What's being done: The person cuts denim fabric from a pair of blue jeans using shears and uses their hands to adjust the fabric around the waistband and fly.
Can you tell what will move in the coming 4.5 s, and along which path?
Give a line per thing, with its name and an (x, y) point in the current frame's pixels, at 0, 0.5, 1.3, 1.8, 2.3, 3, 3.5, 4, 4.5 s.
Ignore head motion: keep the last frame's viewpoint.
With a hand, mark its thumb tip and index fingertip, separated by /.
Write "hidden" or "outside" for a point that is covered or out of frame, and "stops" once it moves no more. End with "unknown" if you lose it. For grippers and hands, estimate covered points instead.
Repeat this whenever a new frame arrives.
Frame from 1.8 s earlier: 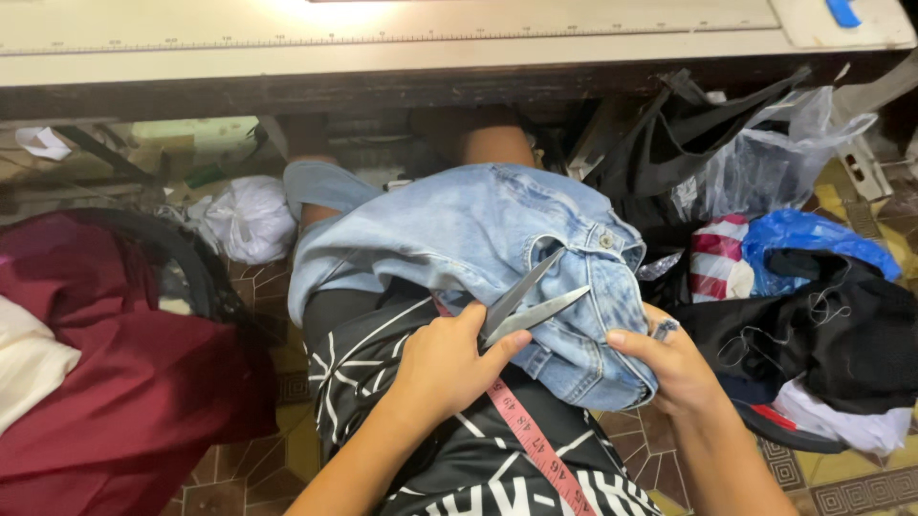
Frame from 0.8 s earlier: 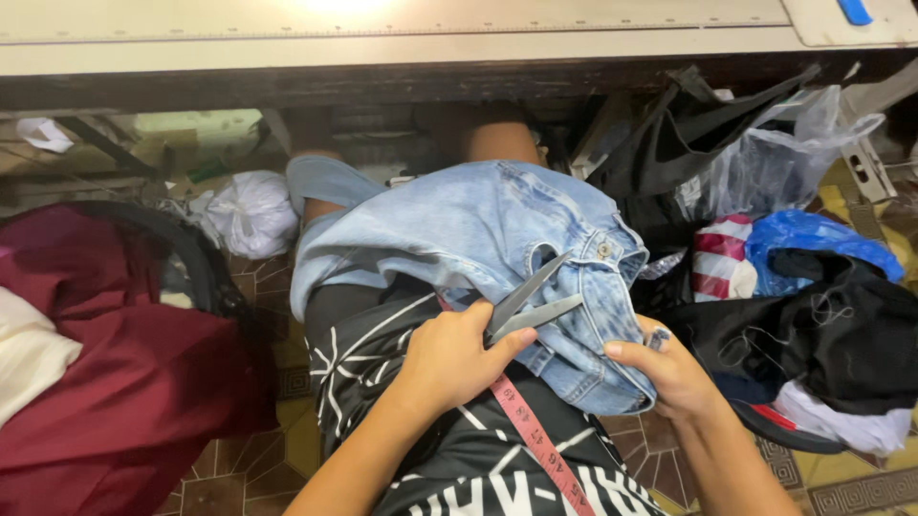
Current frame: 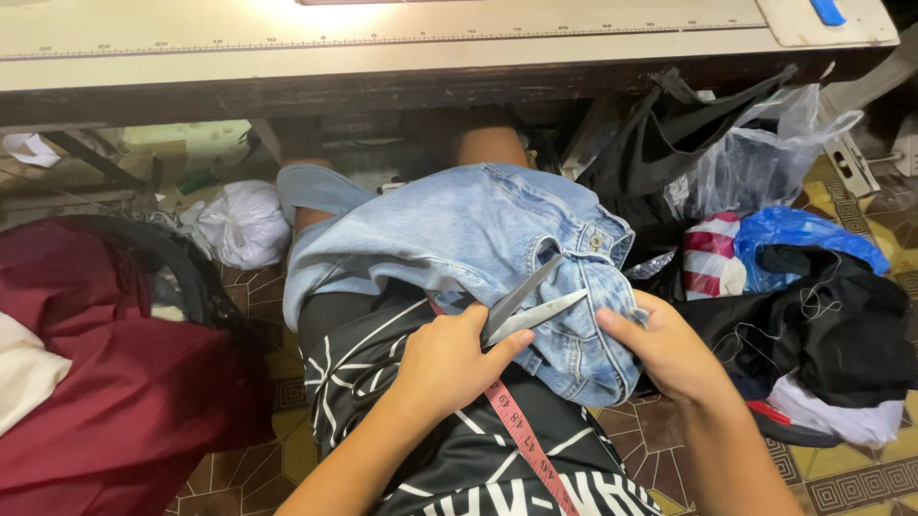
black-handled tailor's shears: (495, 328) (499, 322) (500, 324) (505, 324) (500, 321) outside (140, 9) stops
light blue denim jeans: (478, 261) (479, 265) (485, 259) (484, 260) (484, 257) (506, 262) (497, 248) (490, 250) (489, 259)
left hand: (527, 335)/(482, 345) (527, 330)/(482, 342) (527, 331)/(482, 343) (530, 334)/(487, 344) (528, 332)/(480, 335) outside (574, 302)/(611, 257) (570, 328)/(553, 304) (526, 306)/(510, 301)
right hand: (590, 312)/(584, 302) (569, 324)/(566, 312) (606, 301)/(600, 292) (611, 297)/(601, 281) (613, 298)/(604, 277) (639, 292)/(602, 275) (616, 283)/(581, 255) (593, 291)/(588, 234) (643, 270)/(627, 212)

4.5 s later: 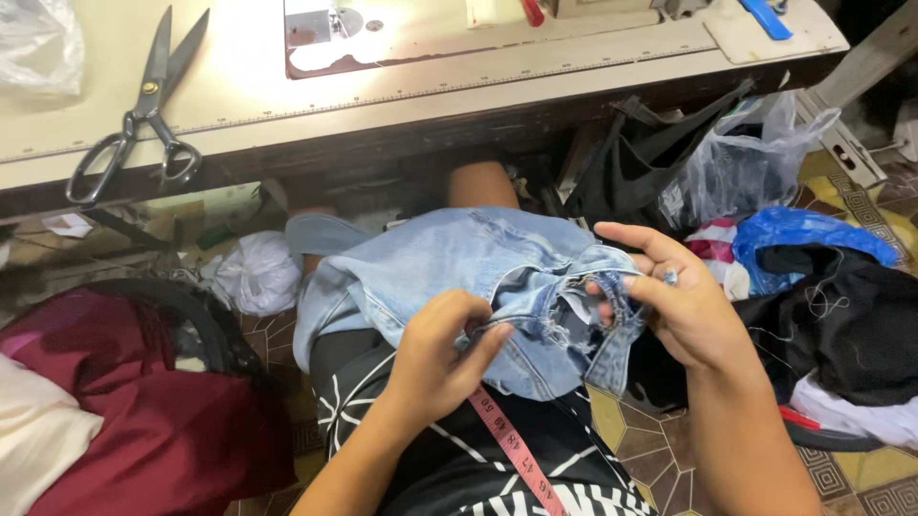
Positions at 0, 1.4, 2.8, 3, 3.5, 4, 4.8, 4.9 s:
left hand: (509, 328)/(494, 325) (498, 329)/(488, 314) (505, 251)/(518, 216) (501, 291)/(501, 251) (592, 357)/(553, 353) (583, 324)/(593, 343) (566, 322)/(556, 308) (570, 326)/(563, 317)
right hand: (620, 283)/(601, 230) (651, 295)/(633, 341) (629, 290)/(622, 260) (671, 291)/(663, 276) (693, 293)/(684, 292) (674, 293)/(671, 293) (590, 329)/(601, 345) (540, 370)/(545, 371)

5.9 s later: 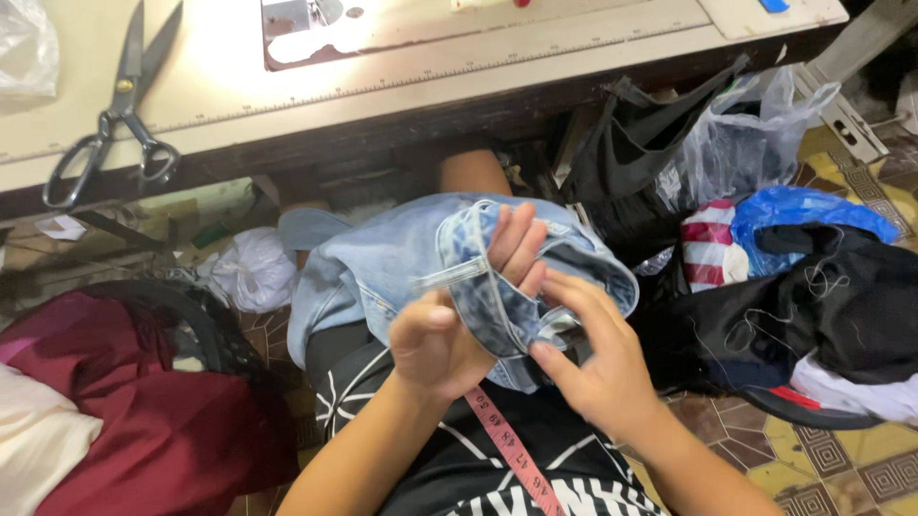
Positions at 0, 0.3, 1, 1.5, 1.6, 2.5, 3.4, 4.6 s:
light blue denim jeans: (459, 280) (457, 280) (455, 280) (454, 282) (456, 281) (439, 282) (440, 282) (414, 302)
left hand: (455, 314)/(509, 212) (530, 328)/(522, 267) (527, 319)/(520, 302) (511, 312)/(516, 303) (511, 317)/(515, 301) (523, 328)/(510, 289) (494, 299)/(486, 267) (457, 291)/(449, 270)
right hand: (533, 342)/(542, 284) (542, 323)/(556, 307) (564, 321)/(567, 314) (551, 330)/(570, 333) (555, 334)/(547, 305) (568, 280)/(574, 317) (569, 295)/(560, 288) (555, 282)/(544, 279)

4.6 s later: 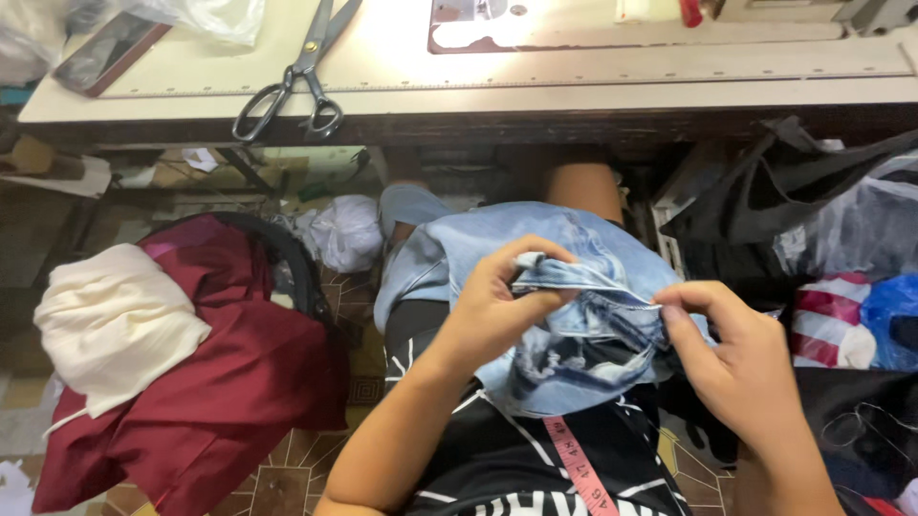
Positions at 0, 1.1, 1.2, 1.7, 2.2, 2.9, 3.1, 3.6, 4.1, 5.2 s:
left hand: (576, 292)/(573, 271) (563, 329)/(577, 302) (566, 332)/(582, 303) (573, 324)/(581, 300) (582, 334)/(599, 299) (586, 325)/(597, 292) (596, 327)/(604, 303) (591, 341)/(607, 295) (604, 355)/(613, 308) (587, 343)/(608, 297)
right hand: (672, 310)/(658, 304) (601, 347)/(606, 335) (597, 348)/(598, 349) (744, 344)/(712, 362) (611, 349)/(613, 349) (674, 380)/(665, 382) (612, 343)/(628, 288) (637, 345)/(661, 312) (622, 347)/(625, 348) (643, 337)/(646, 341)

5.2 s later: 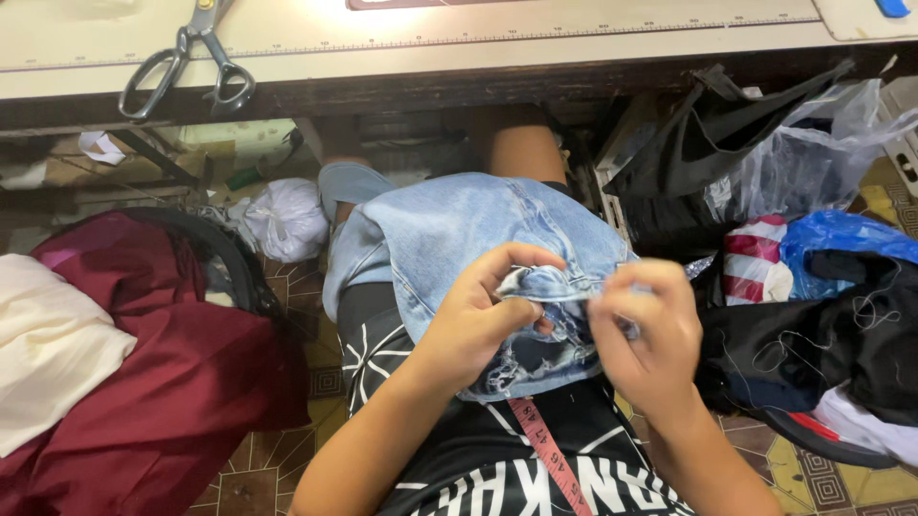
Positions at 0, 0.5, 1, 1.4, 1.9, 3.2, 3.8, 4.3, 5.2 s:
left hand: (538, 309)/(556, 260) (536, 315)/(560, 272) (540, 316)/(562, 272) (542, 315)/(562, 265) (542, 313)/(565, 272) (538, 325)/(554, 281) (558, 331)/(576, 326) (576, 327)/(577, 319) (570, 320)/(568, 315)
right hand: (592, 296)/(595, 299) (567, 323)/(573, 334) (575, 330)/(576, 324) (586, 319)/(578, 337) (572, 321)/(575, 314) (662, 278)/(638, 275) (623, 305)/(594, 315) (590, 328)/(593, 324) (596, 334)/(601, 326)

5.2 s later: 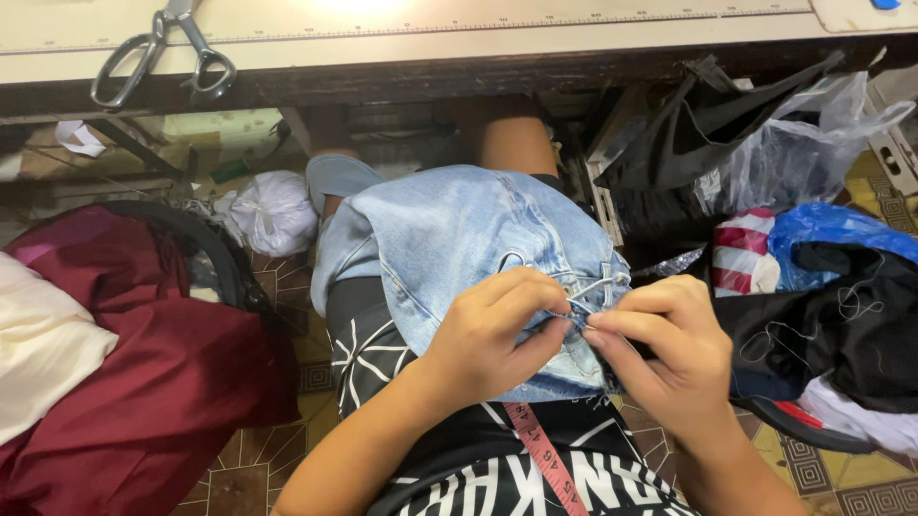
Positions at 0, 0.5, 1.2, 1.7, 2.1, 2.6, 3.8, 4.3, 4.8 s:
left hand: (564, 315)/(561, 310) (570, 316)/(554, 306) (555, 306)/(536, 297) (570, 315)/(554, 314) (571, 315)/(555, 311) (575, 316)/(564, 313) (588, 328)/(569, 316) (570, 307)/(564, 301) (588, 307)/(567, 310)
right hand: (589, 328)/(595, 320) (593, 337)/(604, 324) (683, 330)/(675, 358) (592, 325)/(598, 329) (667, 326)/(655, 348) (621, 328)/(614, 327) (680, 345)/(672, 343) (684, 354)/(678, 353) (715, 367)/(709, 380)

